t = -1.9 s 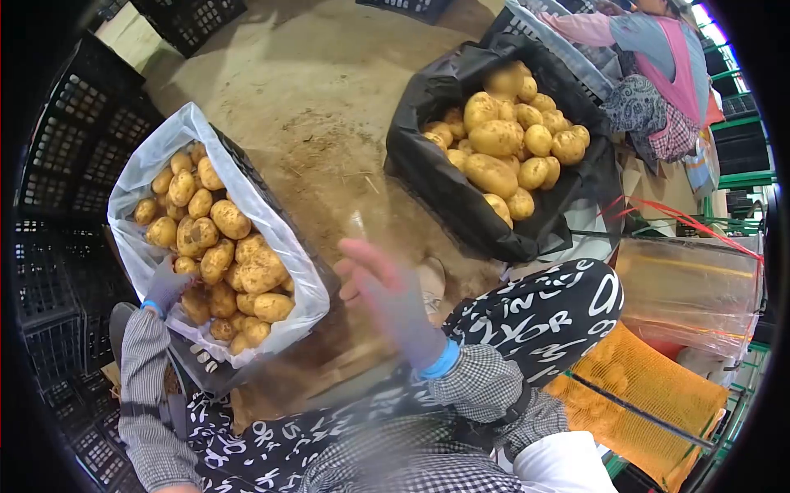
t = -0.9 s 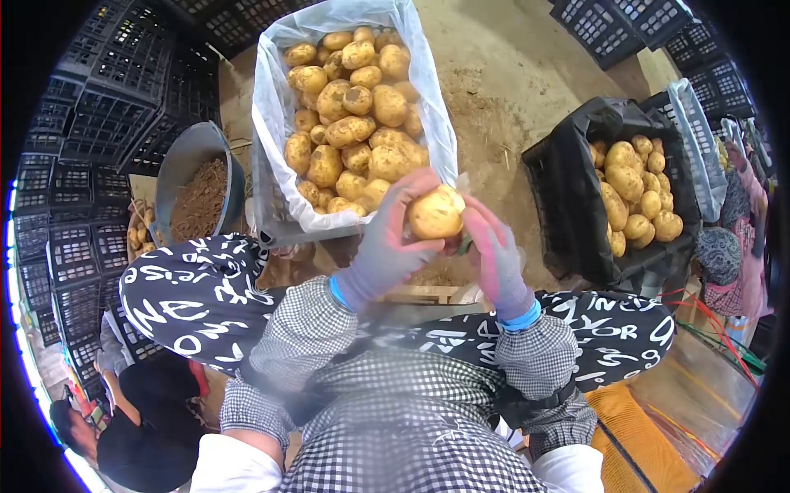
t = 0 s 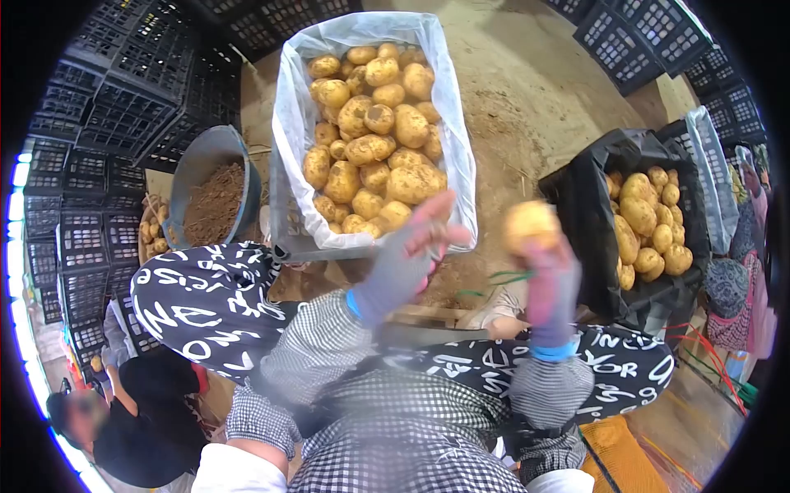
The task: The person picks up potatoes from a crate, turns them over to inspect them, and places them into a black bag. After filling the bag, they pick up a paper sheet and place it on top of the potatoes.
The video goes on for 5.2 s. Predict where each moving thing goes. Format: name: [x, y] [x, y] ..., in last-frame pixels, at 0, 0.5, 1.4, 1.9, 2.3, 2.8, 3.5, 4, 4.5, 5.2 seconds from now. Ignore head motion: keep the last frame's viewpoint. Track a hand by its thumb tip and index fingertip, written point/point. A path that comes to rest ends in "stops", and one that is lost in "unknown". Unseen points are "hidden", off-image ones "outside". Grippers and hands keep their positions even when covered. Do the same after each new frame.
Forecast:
small round potato: [532, 228] [644, 161] hidden hidden hidden hidden hidden hidden hidden hidden
large oval potato: [411, 126] [420, 116] [443, 249] [450, 268] [443, 246] [434, 242] [426, 240] [433, 238] [435, 249] [422, 229]
small knife with green cord: [556, 208] [596, 211] [504, 213] [485, 221] [489, 207] [476, 206] [468, 204] [474, 203] [481, 203] [487, 205]
left hand: [445, 245]/[455, 214] [413, 136]/[425, 115] [443, 295]/[431, 212] [447, 303]/[452, 237] [434, 283]/[435, 225] [431, 273]/[426, 216] [431, 264]/[415, 209] [434, 261]/[417, 210] [435, 269]/[424, 214] [435, 267]/[403, 199]
right hand: [531, 239]/[534, 219] [588, 228]/[585, 206] [463, 272]/[477, 217] [477, 257]/[475, 235] [467, 247]/[473, 220] [461, 244]/[461, 215] [460, 246]/[456, 215] [477, 242]/[469, 214] [478, 234]/[467, 213] [490, 241]/[497, 201]

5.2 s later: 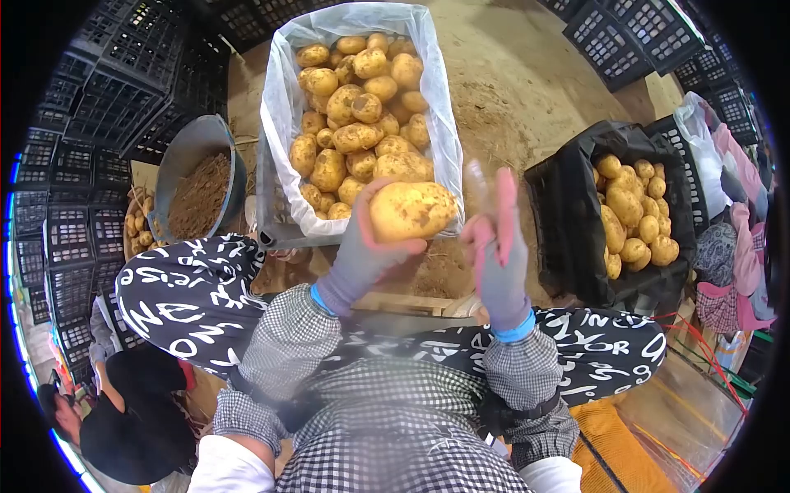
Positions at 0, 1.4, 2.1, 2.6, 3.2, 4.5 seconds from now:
large oval potato: [412, 211] [441, 223] [427, 241] [437, 235] [442, 249] [421, 223]
small knife with green cord: [478, 187] [498, 195] [482, 196] [477, 185] [477, 199] [460, 214]
left hand: [426, 249]/[392, 182] [422, 241]/[419, 186] [395, 218]/[410, 211] [437, 275]/[420, 196] [438, 282]/[436, 214] [422, 245]/[411, 192]
right hand: [481, 222]/[487, 183] [489, 210]/[465, 207] [458, 234]/[456, 210] [448, 246]/[463, 202] [478, 222]/[466, 217] [469, 244]/[469, 205]

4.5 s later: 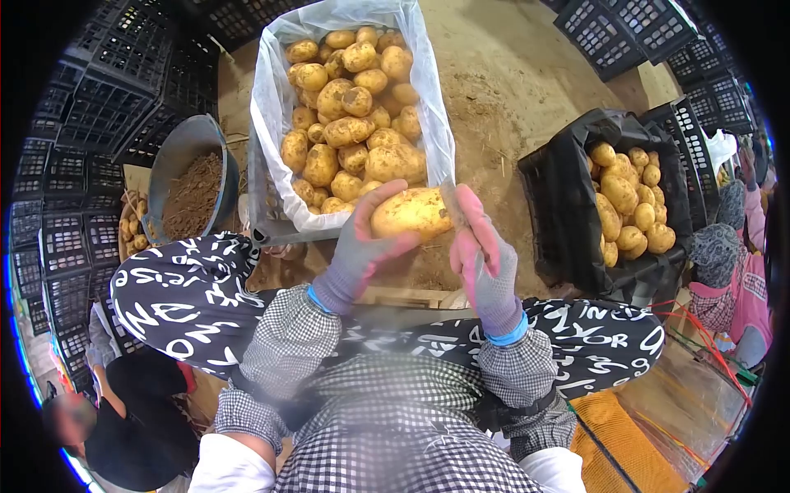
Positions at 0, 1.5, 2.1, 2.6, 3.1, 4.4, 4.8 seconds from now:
large oval potato: [413, 214] [430, 218] [433, 222] [465, 225] [665, 194] [622, 171] [622, 171]
small knife with green cord: [453, 205] hidden [494, 206] [523, 221] hidden hidden [711, 229]
long potato: hidden hidden hidden [614, 218] [614, 218] [609, 186] [659, 165]
round potato: hidden hidden hidden hidden hidden [655, 173] [704, 217]
left hand: [415, 237]/[402, 184] [432, 248]/[407, 178] [428, 225]/[433, 190] [426, 198]/[440, 183] [406, 182]/[409, 168] [617, 199]/[634, 168] [670, 185]/[683, 153]
right hand: [462, 234]/[461, 195] [457, 233]/[450, 196] [435, 265]/[463, 199] [501, 236]/[486, 221] [685, 192]/[671, 190] [648, 176]/[660, 169] [705, 212]/[707, 219]

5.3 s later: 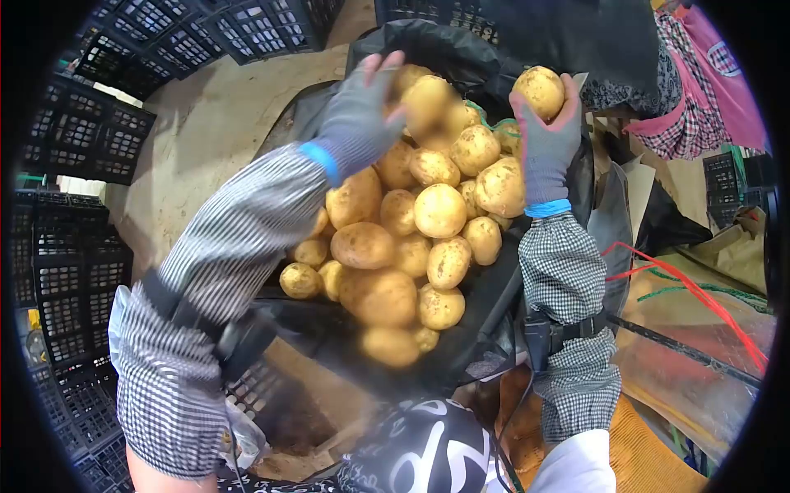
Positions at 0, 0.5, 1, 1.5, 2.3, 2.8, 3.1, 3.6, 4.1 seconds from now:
small knife with green cord: [579, 86] [492, 133] [378, 206] hidden hidden hidden [454, 216] hidden hidden
round potato: [538, 94] [444, 92] hidden hidden hidden hidden hidden hidden hidden
plump oval potato: [363, 245] [363, 245] [363, 245] [335, 259] [330, 268] stops
smooth round potato: [439, 211] [439, 211] [439, 211] [439, 211] [436, 212] [363, 248] stops
left hand: [402, 104]/[392, 55] [206, 372]/[196, 347] [216, 432]/[210, 414] [297, 327]/[293, 306] [352, 285]/[340, 268] [376, 342]/[373, 307] [368, 325]/[363, 293] [281, 406]/[279, 392] [217, 434]/[215, 422]
right hand: [516, 92]/[560, 72] [412, 110]/[413, 82] [385, 258]/[376, 218] [335, 283]/[340, 238] [418, 242]/[432, 202] [381, 268]/[362, 247] [471, 261]/[451, 232] [362, 219]/[344, 197] [498, 214]/[499, 166]

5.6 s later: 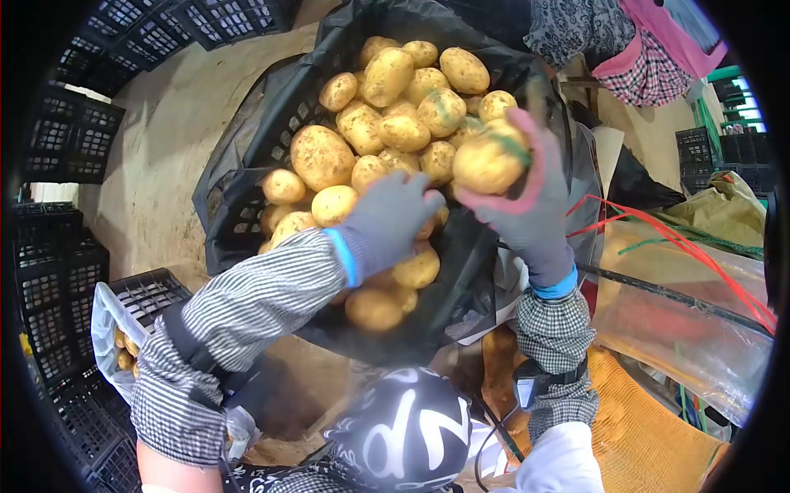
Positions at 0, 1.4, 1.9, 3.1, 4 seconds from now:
small knife with green cord: [537, 101] [516, 65] hidden [227, 394] [204, 356]
potato crate with white liner: [140, 330] [140, 330] [140, 330] [135, 415] [131, 376]
speckled round potato: [489, 161] [441, 211] [441, 211] hidden hidden
left hand: [421, 243]/[436, 198] [191, 431]/[189, 417] [206, 431]/[201, 419] [178, 441]/[173, 444] [120, 389]/[118, 387]
right hand: [476, 183]/[513, 112] [471, 108]/[492, 96] [460, 169]/[465, 134] [194, 408]/[187, 410] [230, 419]/[225, 409]

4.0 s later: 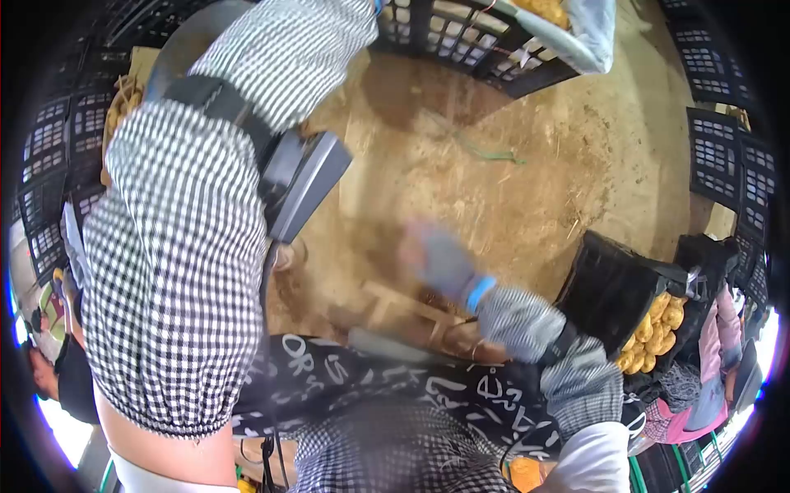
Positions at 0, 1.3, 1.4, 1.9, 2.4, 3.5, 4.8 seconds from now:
potato crate with white liner: [494, 31] outside [480, 6] hidden hidden outside hidden
potato crate with black liner: [632, 314] [630, 324] [627, 326] [621, 321] [493, 346] [378, 427] [322, 402]
left hand: outside outside outside outside [300, 432]/[314, 419] [317, 444]/[318, 440] [302, 427]/[309, 431]
right hand: [407, 255]/[405, 225] [607, 353]/[610, 344] [609, 348]/[614, 333] [593, 346]/[590, 348] [405, 415]/[409, 408] [349, 450]/[351, 445] [355, 473]/[360, 475]

